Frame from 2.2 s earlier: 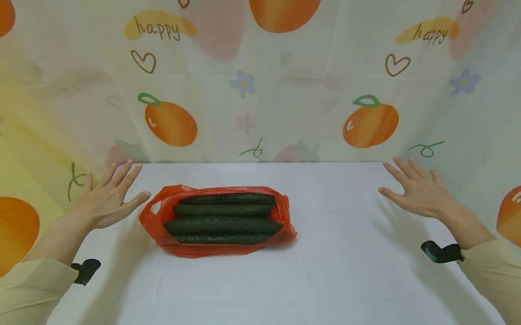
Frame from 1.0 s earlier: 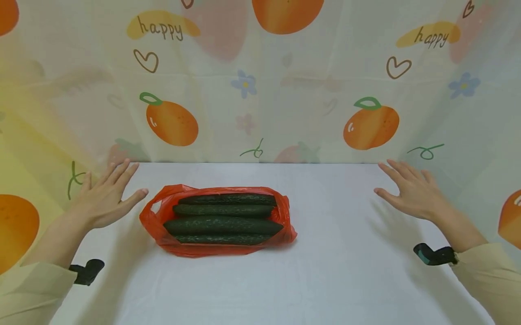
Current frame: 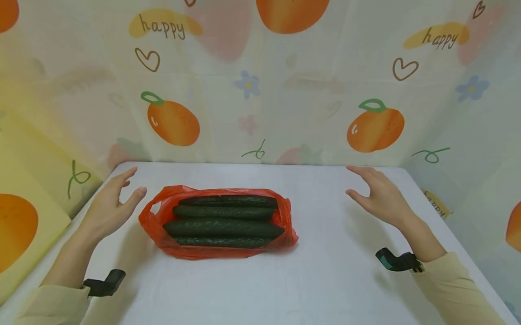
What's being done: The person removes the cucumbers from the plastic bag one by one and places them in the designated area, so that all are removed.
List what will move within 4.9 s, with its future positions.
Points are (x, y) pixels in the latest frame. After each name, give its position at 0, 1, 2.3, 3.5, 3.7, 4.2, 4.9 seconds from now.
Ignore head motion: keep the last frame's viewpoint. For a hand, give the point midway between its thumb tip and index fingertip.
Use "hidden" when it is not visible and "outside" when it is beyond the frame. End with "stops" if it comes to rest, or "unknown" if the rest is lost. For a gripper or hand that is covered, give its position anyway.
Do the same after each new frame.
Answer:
dark green cucumber: (223, 228) (223, 228) (223, 228) (224, 227) (224, 226) (224, 225) (221, 217)
left hand: (137, 178) (146, 198) (152, 204) stops
right hand: (343, 181) (296, 185) (245, 210) (224, 226) (224, 225) (222, 222) (216, 214)

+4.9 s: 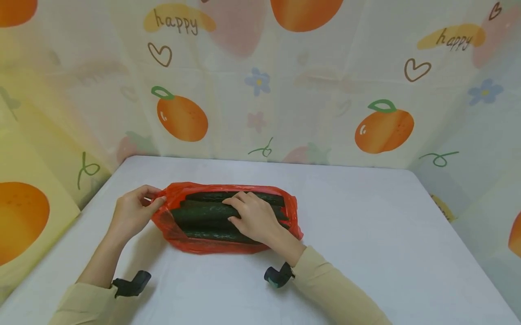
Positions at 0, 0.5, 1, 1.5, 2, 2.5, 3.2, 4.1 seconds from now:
dark green cucumber: (227, 213) (238, 205) (260, 197) (294, 186) (318, 179) (338, 177) (351, 186) (351, 190)
right hand: (222, 209) (239, 200) (265, 195) (295, 187) (319, 181) (338, 178) (348, 186) (348, 189)

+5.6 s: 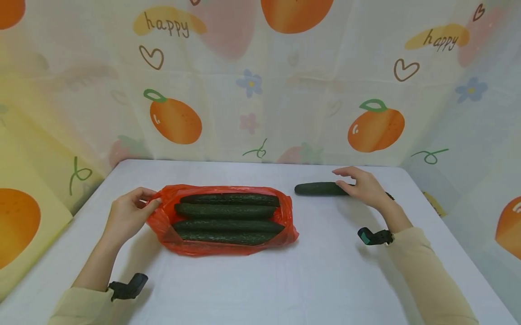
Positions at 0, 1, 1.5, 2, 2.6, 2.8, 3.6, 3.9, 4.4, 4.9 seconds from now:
dark green cucumber: (225, 210) (225, 210) (225, 210) (225, 210) (225, 211) (226, 211) (226, 212) (226, 208) (228, 205) (239, 200)
right hand: (330, 178) (276, 183) (244, 192) (224, 205) (221, 210) (221, 212) (222, 209) (222, 206) (227, 203) (244, 198)

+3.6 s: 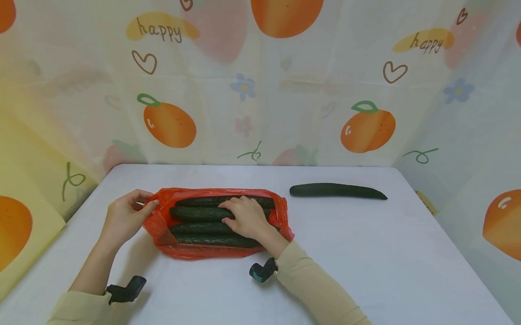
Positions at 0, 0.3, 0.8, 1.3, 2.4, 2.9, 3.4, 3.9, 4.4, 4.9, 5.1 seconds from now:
dark green cucumber: (221, 214) (220, 210) (222, 207) (234, 201) (297, 180) (320, 182) (333, 188) (335, 195) (335, 200) stops
right hand: (217, 212) (217, 209) (222, 205) (238, 200) (296, 180) (318, 182) (331, 189) (334, 196) stops

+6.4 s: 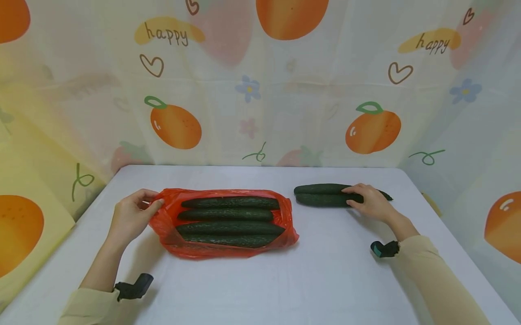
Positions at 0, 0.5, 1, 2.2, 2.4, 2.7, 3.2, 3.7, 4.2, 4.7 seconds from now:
right hand: (340, 196) (332, 191) (318, 186) (252, 196) (242, 201) (227, 210) (220, 221) (219, 225) stops

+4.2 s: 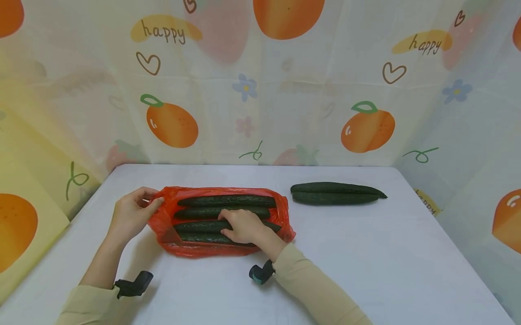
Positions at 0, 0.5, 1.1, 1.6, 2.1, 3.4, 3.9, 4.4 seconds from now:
dark green cucumber: (226, 227) (226, 228) (227, 226) (226, 215) (221, 210) (230, 199) (253, 192) (288, 185)
right hand: (216, 225) (216, 226) (215, 224) (222, 214) (220, 209) (228, 197) (254, 191) (279, 185)

